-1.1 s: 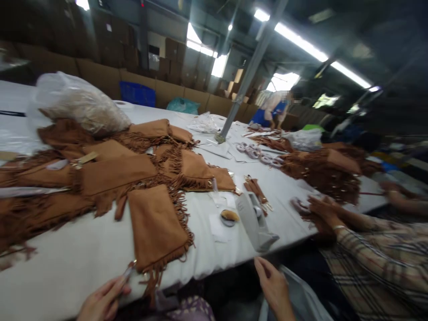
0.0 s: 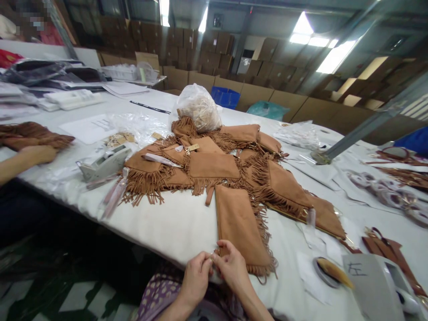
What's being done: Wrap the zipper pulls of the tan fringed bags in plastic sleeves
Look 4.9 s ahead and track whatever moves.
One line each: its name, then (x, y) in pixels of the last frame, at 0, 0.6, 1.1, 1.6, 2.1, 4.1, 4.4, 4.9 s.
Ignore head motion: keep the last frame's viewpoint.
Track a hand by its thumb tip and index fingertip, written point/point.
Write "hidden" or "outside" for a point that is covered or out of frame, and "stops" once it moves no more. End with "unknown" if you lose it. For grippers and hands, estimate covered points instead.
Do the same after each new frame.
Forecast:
tan fringed bag: (213, 168) (213, 168) (213, 168) (213, 168) (213, 168) (213, 168) (218, 170) (238, 151)
left hand: (209, 258)/(214, 267) (210, 257)/(214, 260) (212, 256)/(210, 261) (211, 255)/(208, 256) (219, 244)/(214, 242) (207, 161)/(202, 150) (205, 167)/(199, 158) (213, 149)/(211, 146)
right hand: (214, 254)/(217, 244) (214, 253)/(218, 246) (218, 260)/(215, 253) (217, 259)/(211, 253) (216, 240)/(217, 243) (268, 265)/(267, 256) (250, 267)/(259, 250) (289, 261)/(280, 253)

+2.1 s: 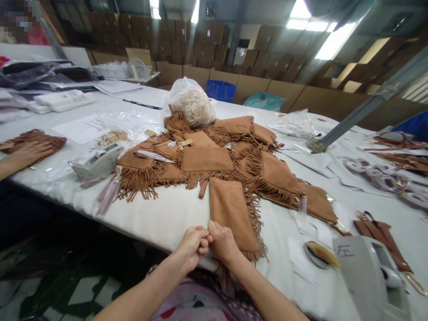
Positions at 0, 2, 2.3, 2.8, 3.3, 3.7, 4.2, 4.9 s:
tan fringed bag: (207, 160) (207, 160) (211, 163) (226, 142) (220, 212) (212, 211) stops
left hand: (209, 233)/(205, 231) (199, 155)/(194, 145) (198, 162)/(193, 153) (202, 142)/(200, 139) (203, 240)/(209, 231) (185, 247)/(188, 251) (174, 239)/(175, 222) (203, 276)/(209, 259)
right hand: (208, 230)/(209, 232) (258, 251)/(258, 242) (242, 254)/(251, 237) (279, 246)/(271, 239) (248, 220)/(247, 220) (238, 210)/(241, 207) (207, 263)/(214, 270) (228, 274)/(224, 284)

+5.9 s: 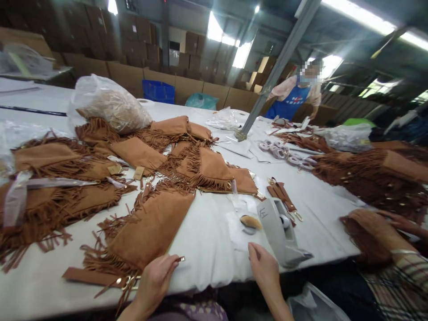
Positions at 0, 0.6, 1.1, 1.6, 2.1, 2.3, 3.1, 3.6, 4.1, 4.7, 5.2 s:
clear plastic sleeve: hidden (234, 220) (201, 246) (176, 253) (172, 254) (178, 249) (175, 245) (174, 248) (156, 300) (140, 306) (144, 301)
left hand: (175, 265)/(180, 258) (175, 265)/(180, 258) (169, 246)/(172, 250) (168, 247)/(173, 250) (166, 248)/(167, 254) (164, 243)/(166, 252) (164, 251)/(169, 258) (161, 258)/(164, 241) (146, 278)/(156, 289) (142, 292)/(146, 304) (147, 278)/(145, 287)
right hand: (250, 244)/(247, 243) (238, 216)/(237, 218) (198, 234)/(203, 245) (169, 257)/(170, 258) (163, 259)/(165, 265) (171, 248)/(174, 258) (178, 236)/(174, 249) (170, 248)/(168, 256) (159, 290)/(147, 280) (149, 263)/(156, 284) (149, 259)/(160, 279)

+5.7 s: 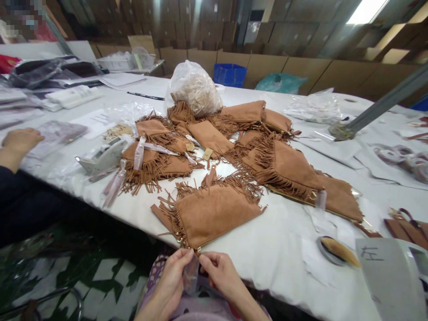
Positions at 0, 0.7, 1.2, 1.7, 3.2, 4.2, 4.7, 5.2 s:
clear plastic sleeve: (191, 271) (186, 276) (184, 271) (186, 260) (194, 263) hidden hidden (195, 258)
left hand: (194, 249)/(192, 254) (193, 261)/(192, 265) (190, 255)/(186, 261) (189, 257)/(188, 265) (198, 261)/(197, 269) unknown
right hand: (199, 253)/(201, 270) (194, 257)/(196, 269) (189, 257)/(193, 264) (188, 255)/(192, 266) (195, 256)/(196, 261) outside outside (255, 291)/(250, 297)

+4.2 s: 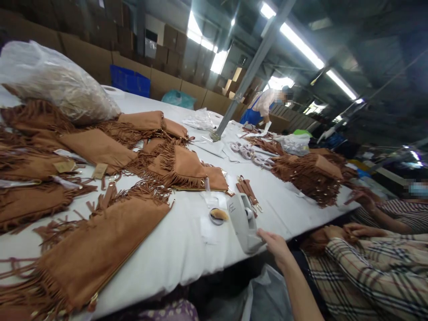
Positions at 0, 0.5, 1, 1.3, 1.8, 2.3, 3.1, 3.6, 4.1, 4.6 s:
clear plastic sleeve: hidden hidden (75, 317) (75, 312) (78, 313) (81, 314) (78, 314) outside (88, 317) (81, 317)
right hand: (259, 228)/(257, 234) (266, 246)/(263, 249) (155, 290)/(156, 298) (78, 317)/outside (77, 309)/(94, 317) (79, 312)/(95, 318) (72, 315)/(97, 283) (79, 306)/(99, 281) (85, 296)/(104, 277) (84, 294)/(91, 290)

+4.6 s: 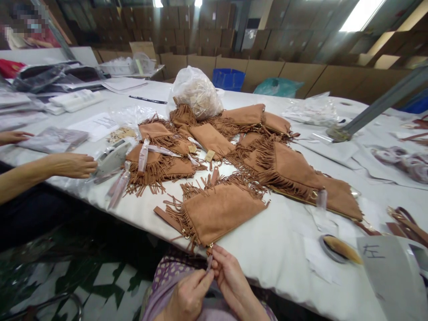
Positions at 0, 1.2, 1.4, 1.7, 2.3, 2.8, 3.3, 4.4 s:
clear plastic sleeve: (210, 262) (206, 276) (209, 280) (204, 269) (210, 275) (209, 273) (211, 276) (197, 272)
left hand: (203, 281)/(219, 268) (204, 250)/(203, 262) (205, 266)/(210, 258) (198, 277)/(206, 259) (179, 233)/(177, 214) (170, 253)/(173, 243) (173, 262)/(176, 261) (203, 258)/(202, 267)
right hand: (212, 248)/(212, 247) (206, 253)/(209, 242) (209, 255)/(210, 242) (208, 252)/(206, 246) (207, 249)/(209, 244) (215, 252)/(210, 246) (211, 264)/(211, 247) (203, 246)/(206, 265)

